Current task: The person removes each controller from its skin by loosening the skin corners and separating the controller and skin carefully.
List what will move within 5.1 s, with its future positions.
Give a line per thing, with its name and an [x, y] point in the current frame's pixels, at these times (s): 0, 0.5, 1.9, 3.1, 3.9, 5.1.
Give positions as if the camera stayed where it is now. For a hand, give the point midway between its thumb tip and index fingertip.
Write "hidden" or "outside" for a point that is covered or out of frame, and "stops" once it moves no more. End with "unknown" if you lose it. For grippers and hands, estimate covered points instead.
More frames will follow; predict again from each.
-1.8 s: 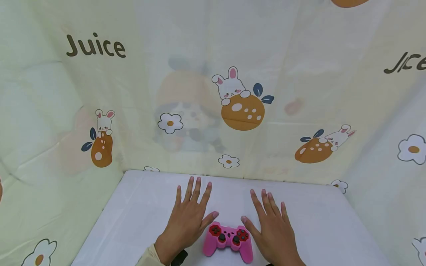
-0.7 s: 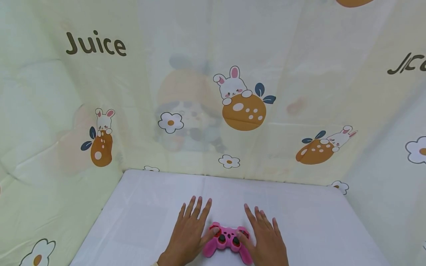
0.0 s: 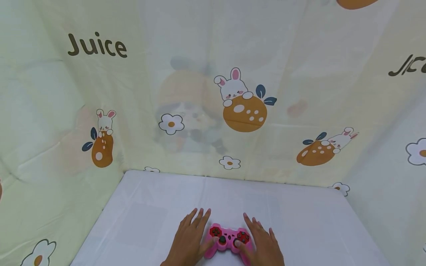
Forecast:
left hand: [220, 221] [222, 225] [222, 231] [218, 230] stops
right hand: [244, 224] [244, 229] [247, 235] stops

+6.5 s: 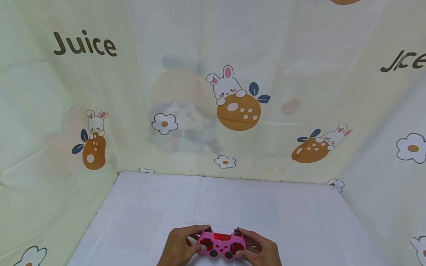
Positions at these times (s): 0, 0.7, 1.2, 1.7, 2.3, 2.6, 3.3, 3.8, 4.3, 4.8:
left hand: [215, 232] [211, 228] [209, 230] [211, 232] [212, 235] [212, 236] [212, 238] [219, 239] [223, 241] [223, 240]
right hand: [242, 235] [239, 229] [237, 231] [238, 234] [237, 237] [237, 238] [237, 240] [236, 239] [231, 239] [230, 239]

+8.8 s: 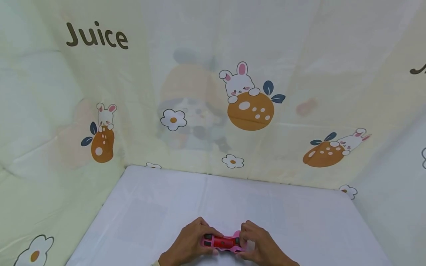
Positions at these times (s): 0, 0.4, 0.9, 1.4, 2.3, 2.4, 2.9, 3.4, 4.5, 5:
left hand: [228, 240] [228, 240] [228, 241] [228, 241] [230, 239] [229, 238] [228, 238] [224, 237] [216, 239] [217, 240]
right hand: [246, 247] [245, 246] [246, 248] [247, 251] [235, 243] stops

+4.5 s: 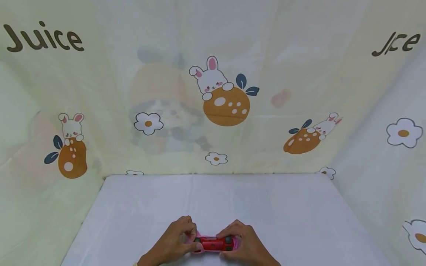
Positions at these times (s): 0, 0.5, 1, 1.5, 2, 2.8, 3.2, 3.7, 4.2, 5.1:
red game controller: [214, 244] [213, 244] [213, 244] [213, 245] [214, 245] [212, 243] [212, 244] [212, 244] [212, 234] [211, 231]
pink silicone controller skin: [214, 248] [213, 248] [214, 248] [213, 248] [214, 248] [210, 247] [211, 247] [212, 248] [212, 240] [211, 236]
left hand: [204, 239] [206, 241] [210, 247] [209, 245] [204, 248] [197, 246] [200, 247] [202, 243] [201, 230] [202, 224]
right hand: [226, 241] [224, 240] [224, 240] [225, 240] [225, 241] [224, 238] [225, 239] [229, 241] [234, 225] [235, 221]

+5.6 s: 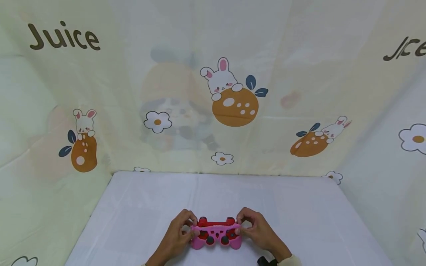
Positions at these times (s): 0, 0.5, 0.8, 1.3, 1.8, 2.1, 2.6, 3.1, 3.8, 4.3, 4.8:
left hand: [206, 223] [207, 222] [206, 222] [206, 221] [217, 216] [223, 218] [225, 220] [227, 223] [228, 226] [227, 229] [224, 227]
right hand: [243, 222] [242, 223] [244, 224] [242, 222] [234, 218] [231, 220] [233, 223] [233, 220] [230, 221] [229, 235] [229, 231]

